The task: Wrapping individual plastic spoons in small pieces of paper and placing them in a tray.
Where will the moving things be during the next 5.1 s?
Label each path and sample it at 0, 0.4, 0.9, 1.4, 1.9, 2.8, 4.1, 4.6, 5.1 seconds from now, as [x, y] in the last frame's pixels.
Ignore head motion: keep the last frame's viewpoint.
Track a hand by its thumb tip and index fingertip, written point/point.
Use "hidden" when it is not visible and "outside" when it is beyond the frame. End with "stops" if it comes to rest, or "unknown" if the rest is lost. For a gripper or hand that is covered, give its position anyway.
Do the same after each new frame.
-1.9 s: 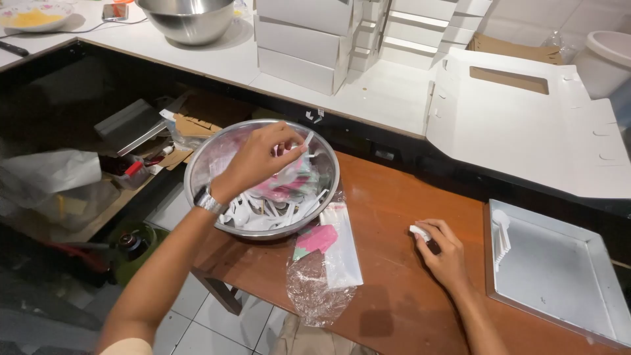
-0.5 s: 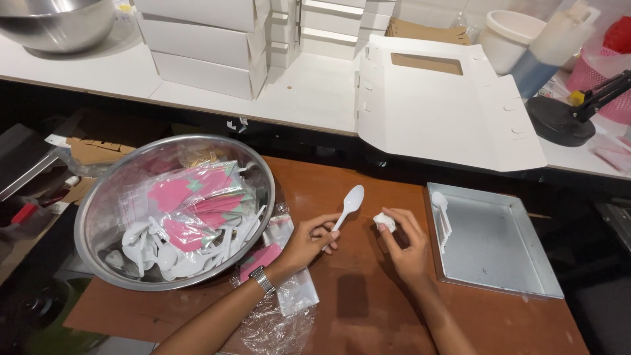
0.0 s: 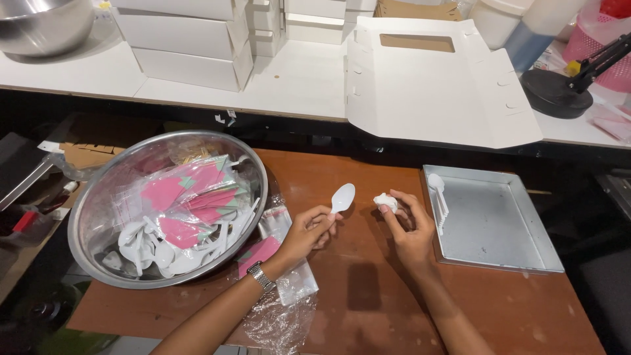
white plastic spoon: [338, 204] [344, 212] [346, 226] [354, 231] [350, 225] [349, 220] [348, 214] [343, 206] [345, 220]
crumpled white tissue: [385, 202] [367, 214] [350, 226] [366, 211] [352, 228] [397, 197] [346, 225] [395, 198] [350, 226]
left hand: [334, 215]/[341, 218] [338, 220]/[344, 211] [346, 234]/[348, 221] [350, 240]/[355, 231] [349, 232]/[352, 222] [345, 229]/[348, 223] [340, 222]/[345, 222] [334, 216]/[339, 209] [343, 228]/[346, 216]
right hand: [383, 208]/[388, 194] [365, 218]/[367, 208] [350, 226]/[344, 224] [368, 217]/[365, 221] [357, 227]/[353, 233] [398, 199]/[402, 195] [348, 227]/[342, 223] [396, 198]/[397, 195] [353, 227]/[345, 223]

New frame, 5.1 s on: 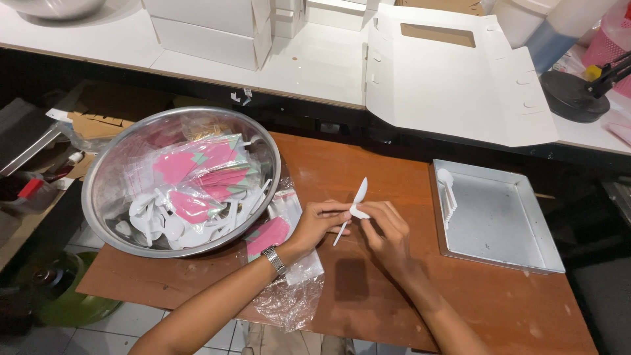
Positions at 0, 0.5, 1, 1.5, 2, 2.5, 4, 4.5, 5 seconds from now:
white plastic spoon: [354, 207] [358, 207] [356, 210] [350, 205] [342, 197] [328, 183] [334, 190] [351, 213] [348, 209]
crumpled white tissue: [360, 213] [371, 211] [363, 218] [353, 229] [351, 232] [354, 219] [384, 201] [362, 215] [359, 220]
left hand: [352, 215]/[354, 204] [358, 215]/[357, 202] [356, 219]/[355, 206] [353, 214]/[350, 204] [346, 199]/[344, 194] [331, 188]/[331, 182] [336, 195]/[336, 188] [353, 219]/[352, 213] [349, 216]/[349, 208]
right hand: [363, 214]/[356, 210] [366, 210]/[368, 206] [355, 218]/[355, 215] [353, 232]/[353, 228] [350, 236]/[352, 231] [353, 223]/[350, 215] [382, 204]/[384, 190] [361, 217]/[360, 213] [354, 224]/[352, 216]

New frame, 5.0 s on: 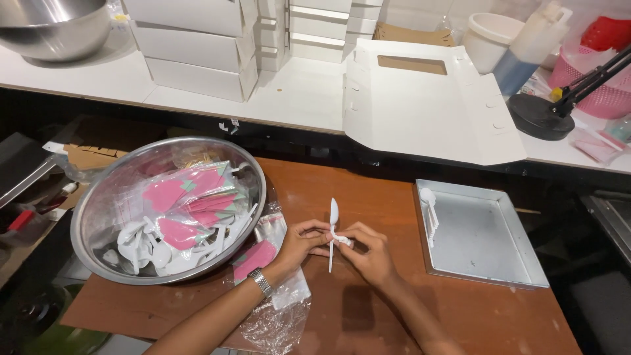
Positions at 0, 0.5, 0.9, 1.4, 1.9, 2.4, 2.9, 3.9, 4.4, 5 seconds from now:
white plastic spoon: [332, 230] [299, 217] [301, 221] [308, 223] [308, 225] [337, 227] [358, 209] [341, 221] [311, 215] [341, 220]
crumpled white tissue: [342, 240] [385, 209] [388, 208] [381, 209] [387, 211] [355, 223] [346, 230] [348, 234] [334, 250] [354, 243]
left hand: [334, 236]/[334, 229] [307, 209]/[309, 202] [308, 209]/[310, 203] [316, 212]/[316, 205] [316, 214]/[317, 207] [336, 234]/[335, 226] [340, 233]/[341, 231] [341, 238]/[342, 227] [327, 227]/[327, 220] [336, 234]/[333, 231]
right hand: [338, 244]/[335, 236] [384, 212]/[385, 208] [386, 209]/[387, 207] [379, 210]/[380, 207] [386, 211]/[385, 207] [349, 228]/[354, 219] [346, 235]/[341, 228] [347, 235]/[342, 231] [330, 250]/[327, 248] [338, 241]/[336, 239]

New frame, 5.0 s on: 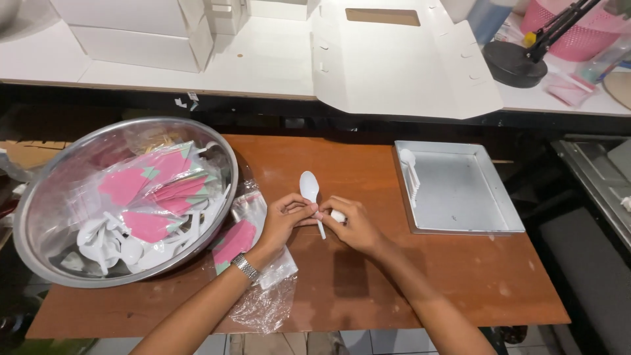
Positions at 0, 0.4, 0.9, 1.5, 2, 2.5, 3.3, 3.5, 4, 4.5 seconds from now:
white plastic spoon: [314, 200] hidden [491, 178] [463, 160] [463, 160] [463, 160] [433, 149] [435, 148] [477, 141] [459, 161]
crumpled white tissue: [337, 215] [426, 181] [441, 188] [433, 188] [457, 177] hidden hidden hidden hidden [463, 158]
stack of white plastic spoons: [410, 174] [410, 174] [410, 174] [410, 174] [421, 181] [428, 189] stops
left hand: [318, 208]/[314, 205] [323, 212]/[322, 201] [326, 215]/[326, 207] [326, 217]/[327, 209] [327, 216]/[328, 210] [325, 216]/[326, 209] [325, 221]/[326, 214] stops
right hand: [320, 215]/[318, 214] [404, 176]/[402, 170] [430, 190]/[426, 184] [417, 184]/[411, 180] [449, 156]/[438, 164] [447, 169]/[443, 179] [451, 157]/[459, 164] [444, 157]/[455, 159] [498, 149]/[500, 144] [442, 163]/[439, 155]

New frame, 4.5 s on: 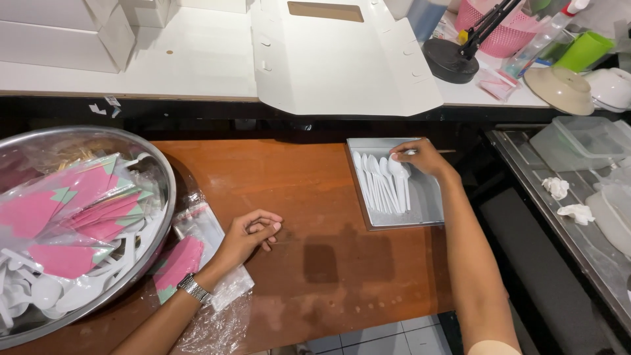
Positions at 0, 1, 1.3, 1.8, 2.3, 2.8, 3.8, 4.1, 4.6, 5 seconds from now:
crumpled white tissue: [410, 152] hidden hidden hidden [371, 164] [291, 219] [282, 229] [282, 215] [297, 184] [292, 191]
white plastic spoon: hidden hidden hidden hidden hidden hidden hidden outside [267, 216] [270, 200]
clear bag of pink strawberry-print wrappers: [61, 206] [61, 206] [61, 206] [61, 206] [61, 206] [61, 206] [80, 213] [47, 210] stops
left hand: [279, 228]/[280, 220] [280, 229]/[282, 221] [281, 229]/[282, 220] [281, 228]/[281, 220] [290, 237]/[291, 229] [178, 208]/[156, 225] [13, 232]/[20, 220] outside [275, 218]/[280, 213] [264, 210]/[271, 217]
right hand: [391, 158]/[389, 150] [401, 180]/[408, 180] [406, 178]/[411, 180] [393, 172]/[400, 173] [375, 174]/[358, 154] [292, 213]/[289, 215] [282, 224]/[279, 223] [283, 217]/[277, 214] [299, 188]/[301, 178] [288, 196]/[290, 190]

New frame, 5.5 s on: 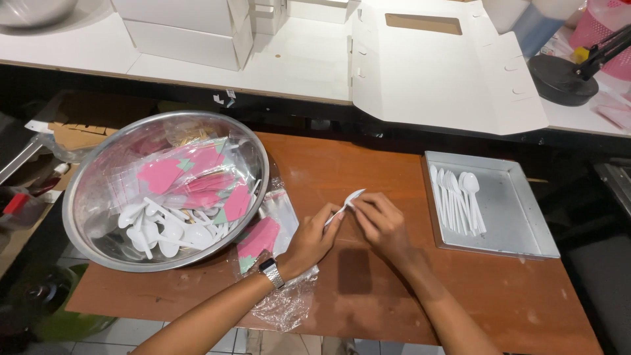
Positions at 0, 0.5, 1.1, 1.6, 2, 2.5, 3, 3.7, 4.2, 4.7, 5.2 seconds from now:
crumpled white tissue: [351, 204] [355, 196] [350, 204] [357, 195] [340, 205] [396, 178] [360, 194] [364, 196] [348, 202] [365, 194] [371, 194]
white plastic spoon: [345, 205] [349, 211] [347, 205] [347, 210] [344, 203] [341, 195] [345, 204] [345, 200] [342, 197] [346, 205] [359, 221]
left hand: [341, 216]/[344, 218] [344, 218]/[349, 223] [341, 216]/[348, 220] [345, 217]/[348, 220] [338, 216]/[341, 221] [333, 204]/[340, 201] [339, 213]/[350, 209] [337, 210]/[347, 206] [334, 208]/[344, 204] [336, 215]/[348, 212] [347, 228]/[359, 223]
right hand: [355, 205]/[351, 203] [361, 198]/[358, 201] [354, 205]/[351, 209] [361, 198]/[357, 202] [346, 211]/[341, 215] [402, 181]/[404, 173] [365, 195]/[359, 184] [365, 195]/[362, 192] [352, 203]/[346, 199] [368, 190]/[365, 183] [374, 190]/[370, 184]

